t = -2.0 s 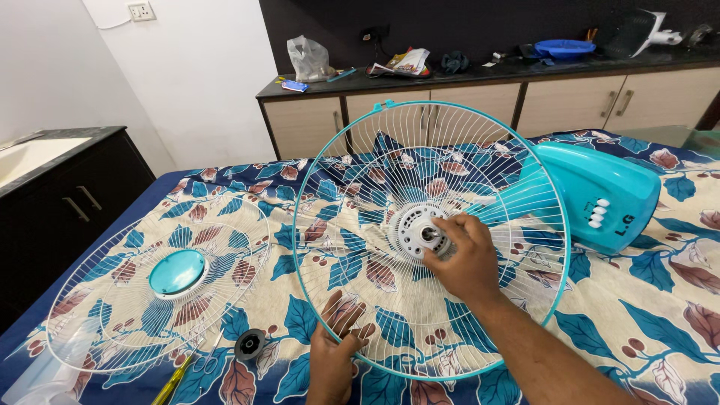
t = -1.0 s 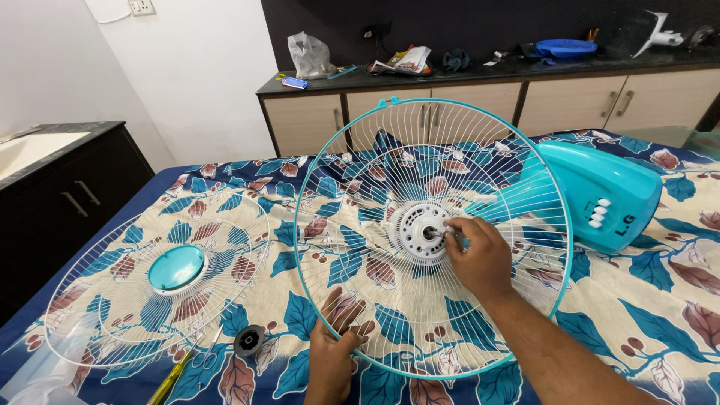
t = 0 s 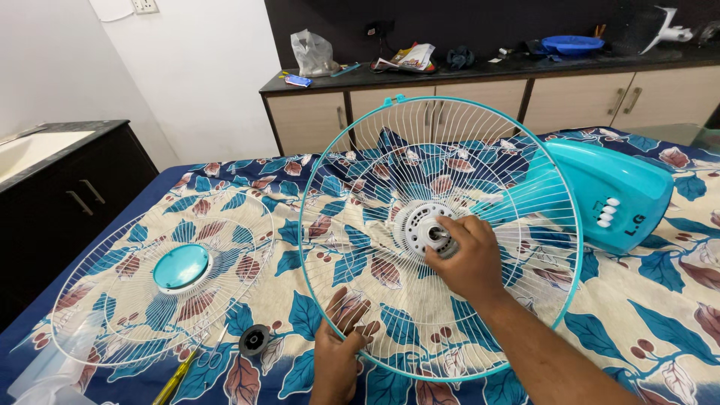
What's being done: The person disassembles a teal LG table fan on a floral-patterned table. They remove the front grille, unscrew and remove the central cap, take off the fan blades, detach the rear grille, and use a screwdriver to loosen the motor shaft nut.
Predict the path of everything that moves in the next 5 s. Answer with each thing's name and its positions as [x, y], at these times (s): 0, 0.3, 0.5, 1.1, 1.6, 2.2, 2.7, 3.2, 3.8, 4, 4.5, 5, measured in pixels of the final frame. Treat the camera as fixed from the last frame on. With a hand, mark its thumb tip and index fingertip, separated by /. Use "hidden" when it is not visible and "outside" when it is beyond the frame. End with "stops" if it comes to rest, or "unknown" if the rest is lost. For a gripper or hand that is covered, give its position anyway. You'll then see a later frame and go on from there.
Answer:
right hand: [428, 250]/[439, 219] [441, 245]/[440, 212] [423, 248]/[445, 219] [425, 250]/[441, 224] [452, 234]/[453, 221] [434, 253]/[443, 218] [421, 260]/[453, 230] [450, 247]/[443, 222] [435, 253]/[447, 226] [449, 249]/[445, 216] [423, 251]/[441, 223] [450, 255]/[442, 217]

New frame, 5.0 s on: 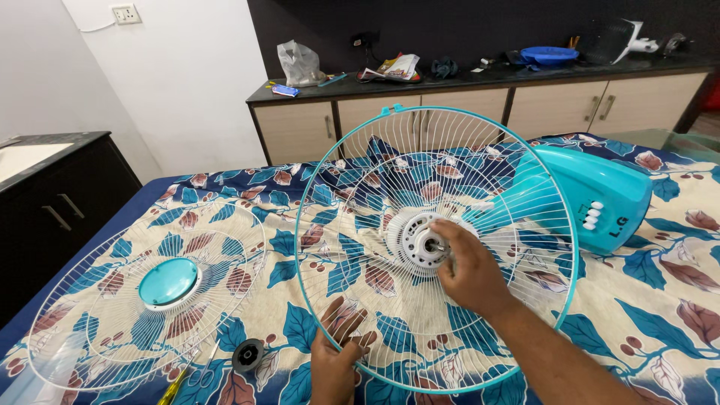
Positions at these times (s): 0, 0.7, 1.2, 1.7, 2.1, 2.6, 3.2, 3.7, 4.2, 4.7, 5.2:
left hand: [358, 344]/[340, 302] [358, 343]/[339, 300] [358, 344]/[342, 300] [361, 341]/[343, 302] [349, 336]/[306, 306] [439, 304]/[408, 259] [446, 313]/[439, 271] [401, 326]/[401, 305] [348, 332]/[337, 313] [357, 338]/[345, 311] [360, 345]/[345, 313]
right hand: [441, 260]/[433, 223] [414, 259]/[434, 237] [425, 263]/[426, 230] [465, 260]/[459, 243] [551, 266]/[570, 247] [541, 298]/[526, 281] [538, 297]/[521, 279] [539, 294]/[524, 280] [517, 286]/[541, 260] [427, 268]/[441, 233] [417, 273]/[438, 234]

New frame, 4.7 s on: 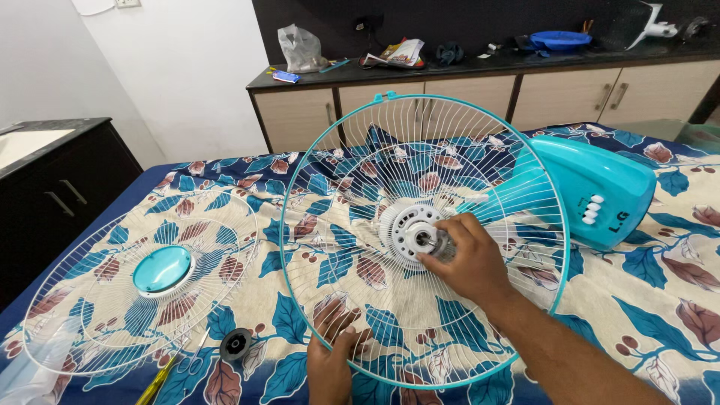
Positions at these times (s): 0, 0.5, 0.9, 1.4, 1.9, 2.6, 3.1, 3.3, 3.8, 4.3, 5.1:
white plastic lock nut: [422, 239] [425, 241] [426, 244] [424, 263] [542, 253] hidden hidden hidden hidden [501, 279] [355, 329]
teal-rimmed wire fan grille: [419, 234] [421, 235] [423, 239] [431, 250] [429, 249] [431, 252] [427, 269] [437, 276] [370, 247] [247, 251] [167, 264]
left hand: [348, 330]/[337, 303] [351, 337]/[337, 305] [347, 337]/[336, 306] [334, 336]/[334, 307] [332, 333]/[335, 306] [331, 333]/[333, 307] [321, 354]/[322, 321] [312, 340]/[322, 322] [281, 365]/[284, 346] [189, 372]/[203, 370] [147, 311]/[169, 328]
right hand: [420, 261]/[435, 225] [410, 266]/[432, 226] [428, 262]/[415, 235] [427, 281]/[419, 256] [525, 245]/[550, 252] [628, 221]/[616, 229] [620, 228]/[620, 245] [616, 232]/[619, 247] [631, 238]/[633, 251] [479, 270]/[480, 264] [353, 339]/[348, 319]

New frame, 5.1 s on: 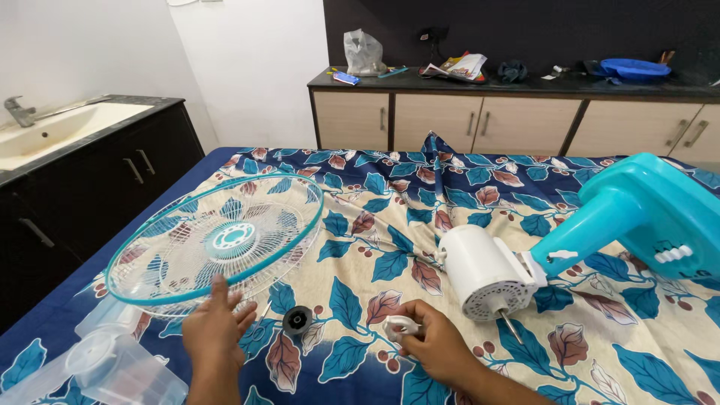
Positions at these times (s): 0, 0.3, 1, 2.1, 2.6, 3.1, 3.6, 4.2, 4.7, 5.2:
white plastic lock nut: [401, 327] [387, 323] [369, 341] [215, 282] stops
teal table fan body with white motor: [602, 223] [602, 223] [602, 223] [602, 223] [602, 223] [602, 223] [602, 218] [611, 220] [658, 272] [662, 286]
yellow-handled screwdriver: [221, 341] [221, 341] [221, 341] [233, 332] [240, 332] [354, 327] [470, 322] [451, 316] [472, 325] [456, 365]
left hand: [218, 277]/[231, 297] [240, 296]/[240, 329] [359, 337]/[359, 333] [237, 351]/[235, 337] [229, 361]/[238, 344] [342, 329]/[346, 341] [495, 324]/[492, 340] [470, 320]/[475, 324] [494, 325]/[493, 344] [473, 360]/[476, 369]
right hand: [400, 336]/[395, 317] [389, 334]/[394, 312] [388, 344]/[382, 318] [389, 346]/[385, 338] [384, 348]/[383, 346] [474, 350]/[481, 344] [715, 281]/outside outside outside outside

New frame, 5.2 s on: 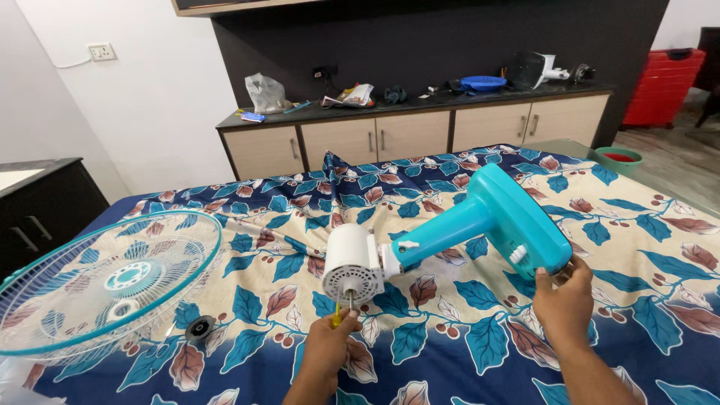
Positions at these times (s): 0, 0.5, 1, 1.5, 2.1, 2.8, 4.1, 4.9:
yellow-handled screwdriver: [336, 316] [395, 360] [430, 337] [430, 331] [415, 331] [382, 336] [386, 327] [383, 328]
left hand: [351, 310]/[358, 318] [398, 382]/[400, 368] [343, 312]/[355, 317] [366, 304]/[378, 315] [389, 351]/[378, 347] [400, 378]/[374, 346] [398, 366]/[375, 362] [394, 362]/[365, 362]
right hand: [539, 271]/[570, 257] [399, 356]/[383, 358] [424, 314]/[408, 315] [422, 320]/[409, 319] [405, 331]/[400, 315] [378, 322]/[371, 328] [389, 321]/[381, 317] [397, 319]/[382, 319]

